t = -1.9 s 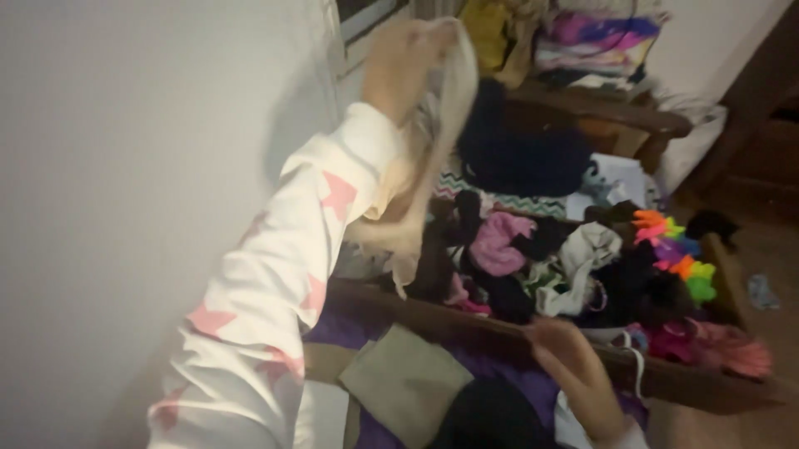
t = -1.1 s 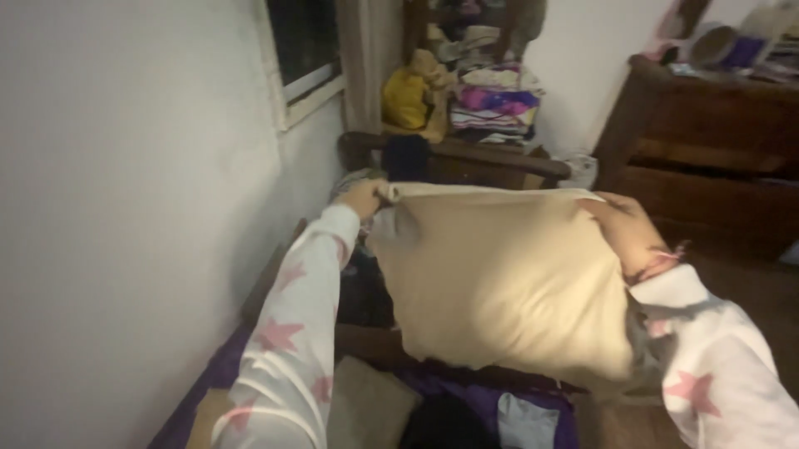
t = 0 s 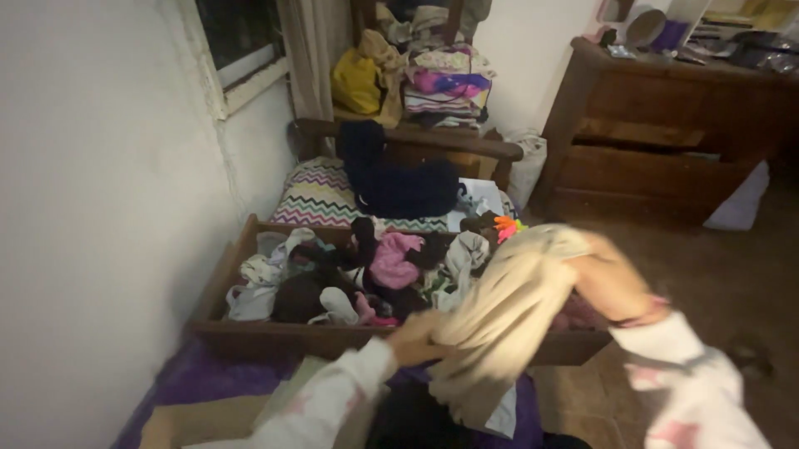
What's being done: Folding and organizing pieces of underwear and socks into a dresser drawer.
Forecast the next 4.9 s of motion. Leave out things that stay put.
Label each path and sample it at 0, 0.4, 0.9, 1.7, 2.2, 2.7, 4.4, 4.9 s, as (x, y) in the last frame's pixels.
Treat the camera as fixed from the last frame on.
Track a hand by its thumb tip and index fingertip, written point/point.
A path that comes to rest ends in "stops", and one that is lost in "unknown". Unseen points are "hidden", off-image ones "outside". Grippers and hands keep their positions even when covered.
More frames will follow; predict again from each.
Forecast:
beige garment: (506, 318) (561, 271) (518, 332) (545, 294) (518, 313) (442, 264) (120, 436) (157, 448)
left hand: (447, 354)/(446, 324) (405, 198)/(422, 201) (432, 236)/(455, 244) (386, 244)/(393, 241) (383, 235)/(384, 238) (440, 298)/(436, 253) (142, 423)/(153, 414) (247, 271)/(242, 274)
right hand: (558, 262)/(536, 248) (749, 192)/(679, 175) (631, 301)/(595, 298) (688, 250)/(675, 258) (709, 274)/(688, 288) (448, 333)/(451, 280) unknown

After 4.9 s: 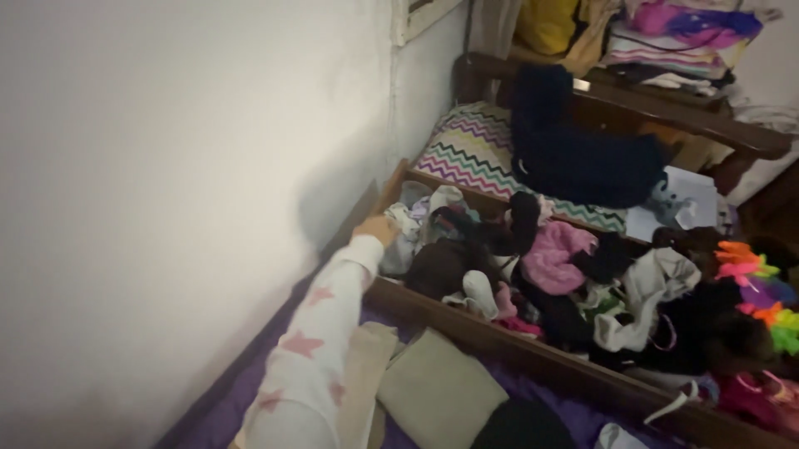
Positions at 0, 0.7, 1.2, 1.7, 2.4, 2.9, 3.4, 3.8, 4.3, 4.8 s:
light grey bralette: (398, 253) (501, 269) (638, 420) (636, 435) outside (656, 441) (662, 385) (699, 381) outside outside
left hand: (398, 223)/(391, 224) (559, 223)/(545, 128) (570, 359)/(623, 331) (589, 373)/(580, 397) (646, 422)/(669, 434) (637, 379)/(667, 369) outside/(713, 432) (605, 436)/(632, 354) outside/(608, 425) outside

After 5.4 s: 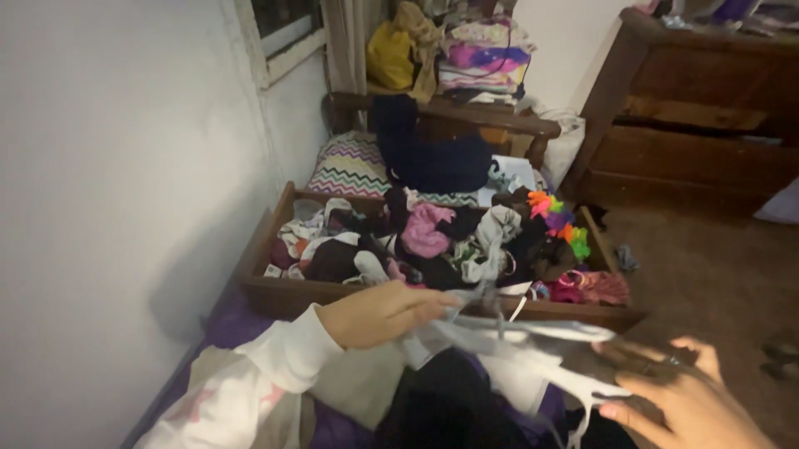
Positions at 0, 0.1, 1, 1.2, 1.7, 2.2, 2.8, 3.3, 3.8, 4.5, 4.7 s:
light grey bralette: (524, 349) (525, 342) (556, 335) (555, 347) (552, 370) (557, 371) (551, 417) (542, 398) (535, 402) (535, 402) (524, 412)
left hand: (441, 315)/(460, 305) (444, 351)/(438, 333) (481, 366)/(456, 340) (474, 346)/(478, 333) (461, 340)/(460, 338) (438, 327)/(439, 316) (495, 402)/(491, 386) (440, 373)/(441, 372) (441, 381)/(436, 376) (423, 367)/(417, 353) (417, 361)/(408, 345)
right hand: (608, 413)/(607, 384) (612, 403)/(626, 382) (629, 372)/(637, 342) (634, 382)/(649, 381) (648, 408)/(646, 404) outside/(698, 432) (596, 417)/(654, 436) (639, 396)/(642, 401) (626, 405)/(611, 404) (668, 436)/(627, 382) outside/(636, 438)

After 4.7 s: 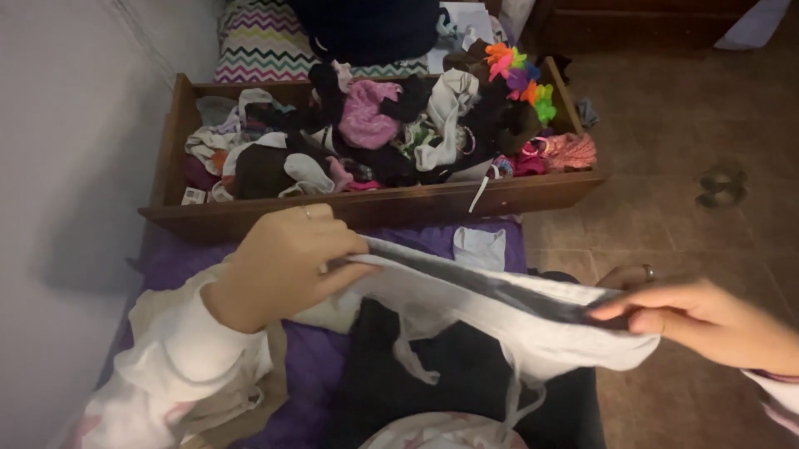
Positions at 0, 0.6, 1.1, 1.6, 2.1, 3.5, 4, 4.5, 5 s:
light grey bralette: (499, 309) (524, 303) (503, 198) (487, 193) (510, 235) (497, 256) (494, 301) (509, 284) (469, 332)
left hand: (373, 278)/(360, 261) (346, 302)/(328, 283) (417, 161)/(414, 149) (467, 189)/(461, 165) (456, 219)/(457, 218) (473, 272)/(457, 226) (467, 256)/(450, 232) (468, 367)/(478, 360) (452, 311)/(465, 308)
right hand: (636, 326)/(608, 313) (686, 281)/(677, 280) (584, 180)/(580, 166) (588, 226)/(543, 194) (733, 366)/(696, 375) (528, 271)/(542, 230) (522, 300)/(511, 283) (565, 285)/(536, 269) (493, 323)/(506, 316)

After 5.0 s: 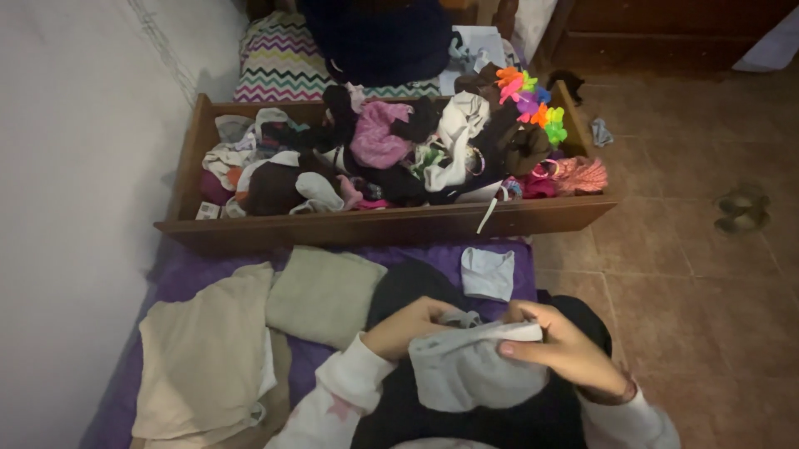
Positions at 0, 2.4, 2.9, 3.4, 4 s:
light grey bralette: (477, 364) (318, 295) (307, 291) stops
dark brown sheer stocking: (272, 188) (272, 188) (272, 188) (276, 137) (363, 115)
right hand: (502, 350)/(515, 343) (338, 278)/(336, 276) (384, 283)/(395, 270) unknown

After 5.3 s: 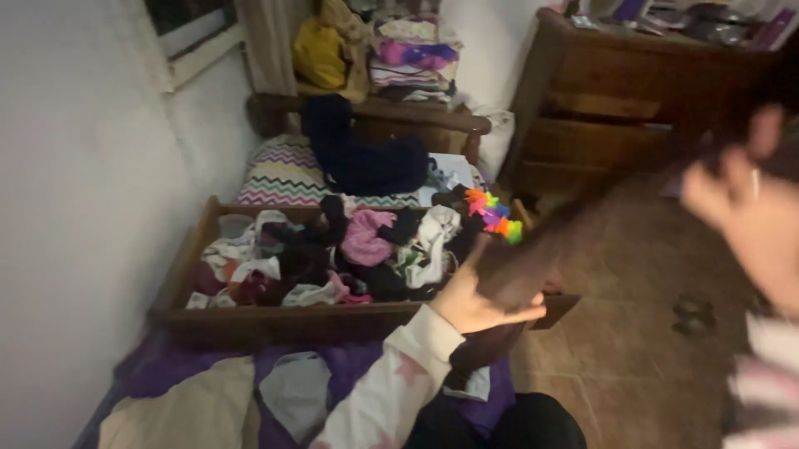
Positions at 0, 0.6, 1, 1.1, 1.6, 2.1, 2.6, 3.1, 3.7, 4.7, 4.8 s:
dark brown sheer stocking: (574, 231) (578, 365) (574, 345) (570, 345) (545, 353) (532, 361) (520, 390) (546, 435) (521, 426) (498, 427) (496, 428)
left hand: (483, 246)/(524, 282) (553, 309)/(568, 323) (569, 355)/(560, 358) (567, 352)/(555, 358) (552, 360)/(545, 366) (527, 358)/(527, 364) (494, 338)/(508, 343) (500, 386)/(512, 391) (516, 403)/(528, 409) (463, 380)/(480, 391) (463, 380)/(482, 390)
right hand: (755, 206)/(752, 181) (599, 356)/(605, 360) (577, 360)/(564, 364) (581, 356)/(565, 360) (563, 370)/(535, 364) (552, 371)/(532, 359) (545, 390)/(522, 371) (620, 413)/(550, 398) (540, 398)/(519, 394) (518, 395)/(501, 397) (512, 391)/(504, 396)

